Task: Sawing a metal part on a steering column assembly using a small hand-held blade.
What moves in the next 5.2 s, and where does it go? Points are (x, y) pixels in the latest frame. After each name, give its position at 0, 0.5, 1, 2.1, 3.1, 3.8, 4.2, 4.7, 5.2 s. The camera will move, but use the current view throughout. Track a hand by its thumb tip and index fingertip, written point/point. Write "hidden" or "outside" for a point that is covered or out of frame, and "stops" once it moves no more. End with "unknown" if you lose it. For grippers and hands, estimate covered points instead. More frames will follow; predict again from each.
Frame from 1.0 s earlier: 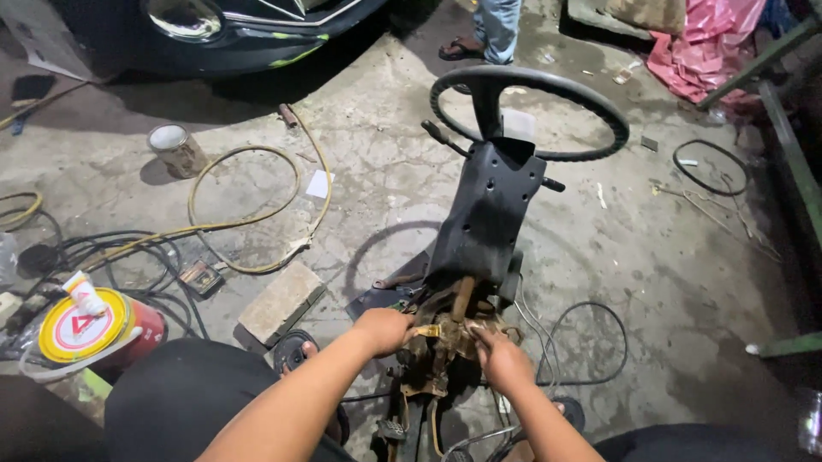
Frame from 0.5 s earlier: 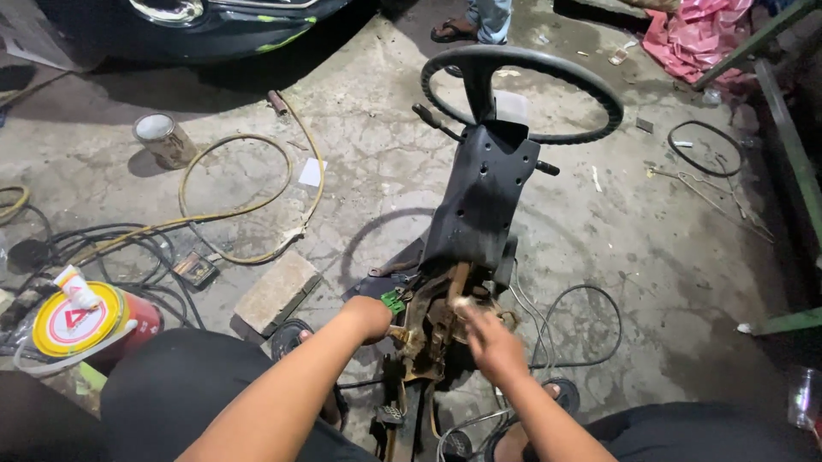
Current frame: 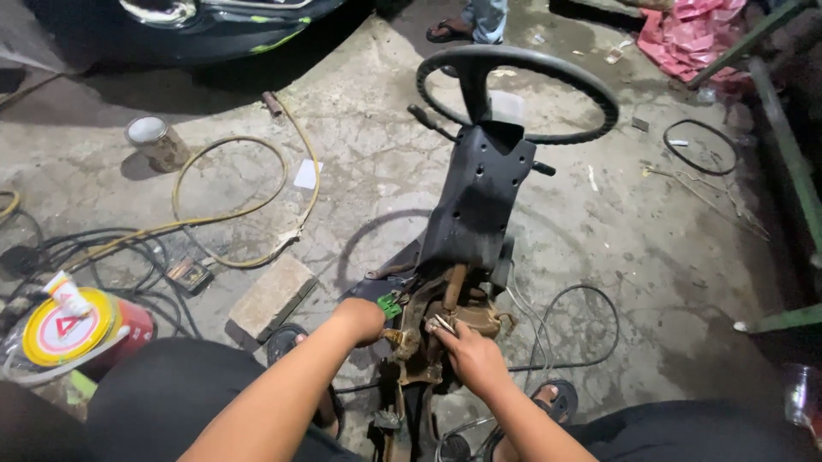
small hand-held metal blade: (443, 323) (452, 310) (465, 294) (474, 320) (466, 311) (475, 321) (464, 318) (486, 322) (463, 299)
brass-coloured metal lever: (394, 336) (405, 310) (416, 311) (412, 313) (406, 316) (415, 311) (416, 311) (415, 315) (413, 324)
left hand: (371, 328)/(362, 338) (392, 311)/(382, 312) (405, 312)/(397, 309) (400, 314)/(393, 310) (396, 317)/(389, 313) (397, 317)/(393, 312) (393, 322)/(399, 317) (383, 322)/(404, 311) (381, 326)/(403, 318)
right hand: (451, 346)/(433, 327) (462, 338)/(442, 310) (473, 317)/(456, 291) (475, 336)/(472, 322) (469, 321)/(463, 310) (476, 334)/(470, 324) (471, 335)/(462, 318) (491, 335)/(482, 318) (460, 319)/(467, 296)

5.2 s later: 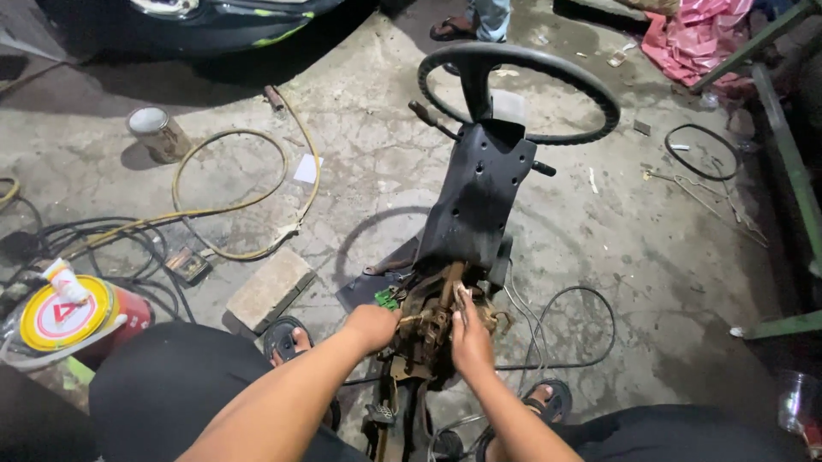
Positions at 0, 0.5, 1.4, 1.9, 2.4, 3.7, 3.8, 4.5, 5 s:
small hand-held metal blade: (460, 295) (464, 289) (467, 281) (465, 284) (461, 274) (457, 275) (449, 297) (469, 283) (463, 304)
brass-coloured metal lever: (410, 320) (407, 322) (403, 323) (403, 324) (405, 329) (404, 325) (401, 322) (412, 299) (415, 295)
left hand: (378, 321)/(399, 313) (390, 325)/(392, 320) (386, 326)/(384, 324) (384, 326)/(386, 322) (384, 329)/(387, 325) (385, 327)/(387, 323) (370, 325)/(385, 319) (402, 308)/(399, 302) (402, 304)/(400, 301)
right hand: (457, 314)/(463, 292) (456, 312)/(456, 285) (458, 303)/(458, 276) (454, 307)/(453, 277) (462, 300)/(458, 269) (466, 305)/(448, 275) (461, 325)/(443, 292) (459, 305)/(462, 279) (451, 320)/(457, 291)

